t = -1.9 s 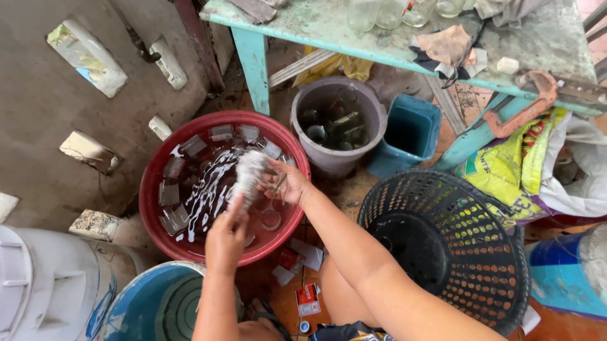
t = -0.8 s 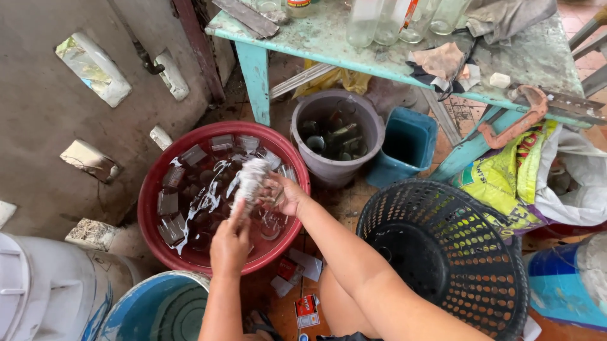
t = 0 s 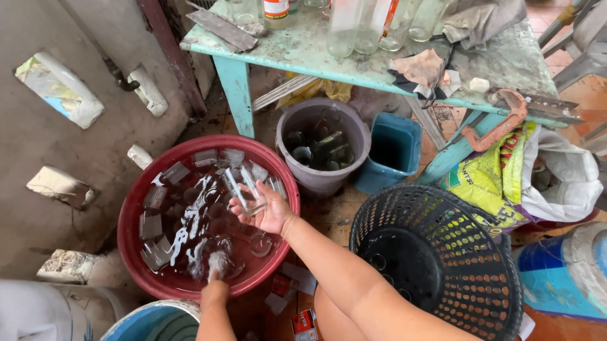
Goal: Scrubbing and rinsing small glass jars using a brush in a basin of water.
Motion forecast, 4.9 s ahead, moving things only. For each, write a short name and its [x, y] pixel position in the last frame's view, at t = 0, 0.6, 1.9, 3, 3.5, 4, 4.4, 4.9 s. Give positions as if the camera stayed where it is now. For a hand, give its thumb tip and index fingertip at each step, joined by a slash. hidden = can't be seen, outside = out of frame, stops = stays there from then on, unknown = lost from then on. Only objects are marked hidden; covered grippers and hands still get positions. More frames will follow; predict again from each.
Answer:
white bottle brush: [218, 263] [253, 206] [229, 201] [250, 209] [195, 201] [212, 195] [237, 199] [216, 200]
small clear glass jar: [245, 189] [257, 188] [247, 202] [239, 180] [242, 188] [246, 197] [246, 194] [246, 191]
left hand: [218, 284]/[214, 265] [248, 240]/[237, 218] [227, 236]/[213, 216] [239, 244]/[228, 223] [203, 238]/[184, 221] [222, 234]/[206, 212] [230, 237]/[221, 216] [217, 237]/[204, 216]
right hand: [259, 180]/[237, 187] [261, 173]/[255, 185] [250, 182]/[236, 185] [253, 173]/[237, 179] [260, 179]/[234, 187] [252, 180]/[235, 186] [234, 228]/[233, 199] [232, 217]/[242, 177]

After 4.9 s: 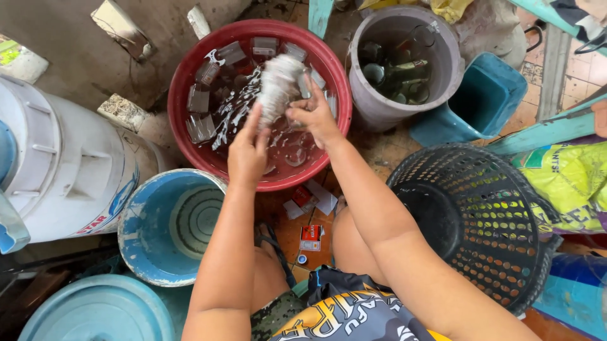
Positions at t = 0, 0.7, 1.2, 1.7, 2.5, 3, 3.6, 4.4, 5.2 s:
white bottle brush: [276, 90] [280, 83] [259, 131] [265, 116] [296, 118] [283, 110] [286, 105] [256, 133] [266, 96]
small clear glass jar: [307, 92] [309, 98] [301, 102] [301, 96] [311, 92] [315, 90] [318, 93] [314, 92] [296, 104]
left hand: [267, 130]/[260, 104] [277, 125]/[267, 100] [257, 153]/[250, 139] [257, 143]/[252, 132] [282, 148]/[279, 122] [278, 144]/[269, 118] [277, 142]/[270, 117] [259, 156]/[255, 140] [267, 133]/[263, 112]
right hand: [286, 115]/[306, 75] [321, 88]/[305, 76] [320, 93]/[297, 77] [318, 83]/[298, 79] [315, 82]/[299, 89] [315, 81]/[313, 84] [321, 81]/[319, 89] [327, 78]/[313, 90] [306, 82]/[296, 88]

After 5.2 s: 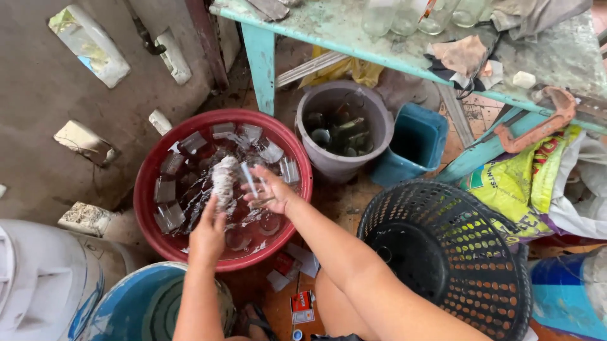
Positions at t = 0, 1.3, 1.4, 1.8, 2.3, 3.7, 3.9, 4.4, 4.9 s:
white bottle brush: [223, 185] [233, 179] [252, 192] [216, 174] [214, 173] [227, 238] [223, 198] [206, 182] [216, 178]
small clear glass jar: [255, 184] [261, 165] [264, 164] [253, 172] [251, 170] [252, 179] [264, 170] [252, 178] [259, 183]
left hand: [229, 218]/[222, 199] [226, 216]/[219, 194] [239, 225]/[235, 199] [215, 207]/[204, 185] [217, 207]/[207, 184] [230, 254]/[224, 240] [224, 226]/[218, 213] [210, 214]/[199, 195] [221, 214]/[211, 193]
right hand: [259, 164]/[253, 169] [268, 156]/[253, 164] [268, 155]/[257, 162] [260, 164]/[246, 166] [259, 165]/[245, 169] [262, 168]/[247, 173] [270, 163]/[257, 167] [263, 166]/[241, 169] [267, 169]/[242, 172]

